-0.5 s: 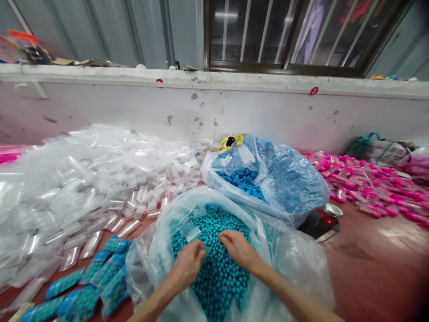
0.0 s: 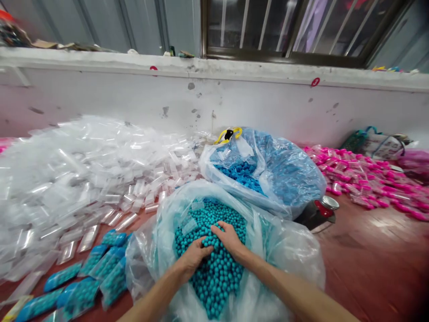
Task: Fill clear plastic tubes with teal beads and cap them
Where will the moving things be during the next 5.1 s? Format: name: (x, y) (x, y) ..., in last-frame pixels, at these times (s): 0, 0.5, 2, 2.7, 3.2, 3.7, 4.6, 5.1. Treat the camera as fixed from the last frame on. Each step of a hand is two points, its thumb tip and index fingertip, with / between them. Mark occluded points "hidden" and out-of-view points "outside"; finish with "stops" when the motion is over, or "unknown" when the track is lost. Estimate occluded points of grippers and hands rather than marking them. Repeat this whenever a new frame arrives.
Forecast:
clear plastic tube: (208, 243) (207, 253) (203, 254) (203, 253) (207, 264) (202, 255) (216, 268) (192, 255)
blue tube cap: hidden hidden (219, 242) (207, 242) (212, 257) (207, 248) (216, 252) (197, 248)
left hand: (217, 248)/(217, 248) (210, 249)/(212, 246) (205, 256)/(203, 254) (205, 251)/(204, 249) (211, 259)/(212, 240) (208, 251)/(204, 242) (225, 255)/(219, 245) (195, 253)/(195, 241)
right hand: (212, 226)/(213, 234) (209, 205)/(207, 201) (230, 236)/(219, 235) (212, 245)/(216, 256) (219, 261)/(226, 273) (215, 253)/(218, 260) (205, 286)/(212, 243) (204, 291)/(206, 244)

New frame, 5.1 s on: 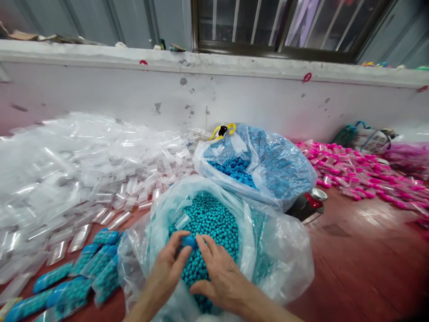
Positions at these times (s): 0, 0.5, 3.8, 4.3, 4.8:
handful of blue caps: hidden hidden hidden (235, 167) (228, 213)
left hand: (187, 246)/(187, 235) (163, 239)/(170, 233) unknown
right hand: (197, 282)/(198, 237) (240, 240)/(233, 244) unknown

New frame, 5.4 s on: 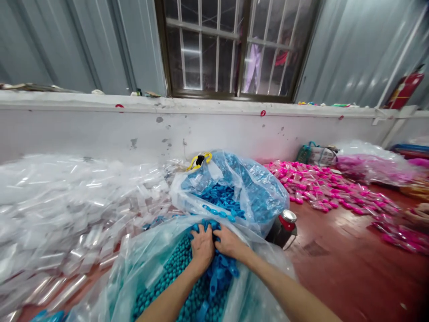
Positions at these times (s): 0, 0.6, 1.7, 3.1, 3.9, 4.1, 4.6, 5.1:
handful of blue caps: (216, 255) hidden (193, 262) stops
clear plastic tube: hidden hidden (176, 284) (181, 308) (187, 300) (187, 300) (182, 304) (178, 314)
blue tube cap: hidden hidden hidden hidden (193, 280) (190, 284) (186, 284) (181, 296)
left hand: (206, 235)/(209, 225) (196, 304)/(204, 294) (165, 306)/(173, 274) (187, 310)/(187, 313) (189, 291)/(192, 291) (191, 293)/(193, 288) (186, 299)/(186, 276) (184, 301)/(186, 283)

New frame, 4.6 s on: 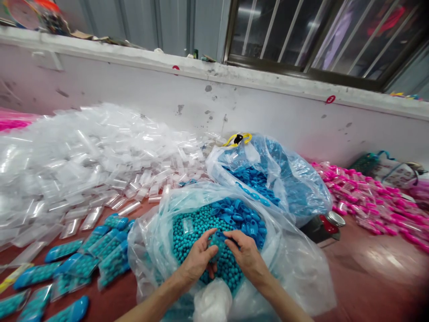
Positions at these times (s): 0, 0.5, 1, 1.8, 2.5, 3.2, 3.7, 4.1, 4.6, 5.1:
clear plastic tube: (214, 248) (212, 253) (211, 259) (213, 255) hidden hidden hidden hidden hidden hidden
blue tube cap: (219, 235) (215, 242) (213, 250) (212, 240) hidden hidden hidden hidden hidden hidden
clear plastic tube: (188, 226) (188, 226) (188, 226) (188, 226) (188, 226) (208, 255) (226, 247) (222, 242) (221, 240) (227, 240)
blue tube cap: hidden hidden hidden hidden hidden hidden (239, 223) (230, 231) (232, 229) (241, 228)
left hand: (221, 245)/(217, 230) (219, 246)/(217, 235) (217, 254)/(217, 244) (218, 245)/(218, 236) (164, 233)/(165, 226) (206, 260)/(211, 253) (237, 246)/(235, 246) (228, 240)/(225, 237) (223, 242)/(224, 236) (234, 240)/(232, 242)
right hand: (227, 240)/(221, 236) (228, 254)/(218, 256) (225, 251)/(221, 227) (205, 269)/(211, 233) (220, 231)/(214, 230) (226, 220)/(227, 220) (242, 224)/(236, 218) (237, 232)/(229, 225) (237, 230)/(231, 225) (244, 228)/(239, 223)

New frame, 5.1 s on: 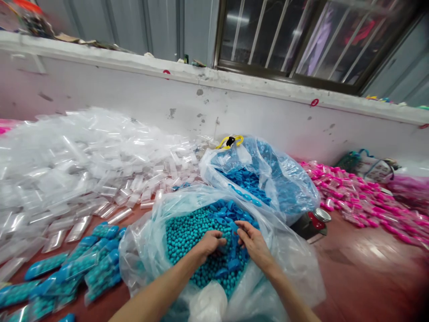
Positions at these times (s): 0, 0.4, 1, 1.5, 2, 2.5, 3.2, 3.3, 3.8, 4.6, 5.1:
clear plastic tube: (222, 241) (216, 245) (216, 248) (215, 248) (214, 250) (207, 250) (205, 255) (206, 256) (204, 260) stops
blue tube cap: (235, 229) (221, 232) (217, 235) (216, 235) (212, 236) (208, 238) (208, 246) (207, 247) (206, 250) (204, 244) (201, 244)
left hand: (228, 241)/(227, 244) (222, 239)/(220, 239) (219, 241)/(216, 229) (218, 239)/(215, 227) (215, 238)/(214, 231) (212, 240)/(210, 234) (211, 254)/(211, 237) (211, 254)/(211, 241) (211, 253)/(210, 244) (209, 251)/(209, 241) (210, 247)/(208, 240)
right hand: (238, 229)/(232, 224) (228, 233)/(221, 230) (223, 239)/(216, 236) (222, 237)/(217, 234) (220, 241)/(213, 236) (216, 246)/(209, 241) (215, 249)/(209, 249) (215, 252)/(207, 250) (216, 247)/(212, 228) (200, 278)/(203, 238) (197, 283)/(200, 239)

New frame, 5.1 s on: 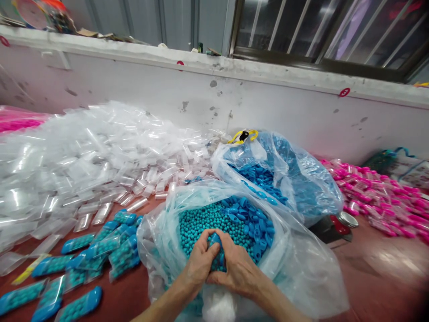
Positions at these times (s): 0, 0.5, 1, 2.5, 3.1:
clear plastic tube: (217, 253) (215, 255) (158, 245) hidden hidden
blue tube cap: (214, 239) (213, 242) (163, 233) hidden hidden
bunch of capped bead-filled tubes: (111, 246) (111, 246) (111, 246) (121, 240) outside
left hand: (224, 243)/(221, 235) (218, 242)/(219, 241) (136, 236)/(143, 224) (110, 221)/(115, 211) outside/(8, 309)
right hand: (210, 275)/(213, 234) (208, 272)/(210, 233) (159, 248)/(150, 229) (131, 232)/(131, 217) (119, 308)/(99, 296)

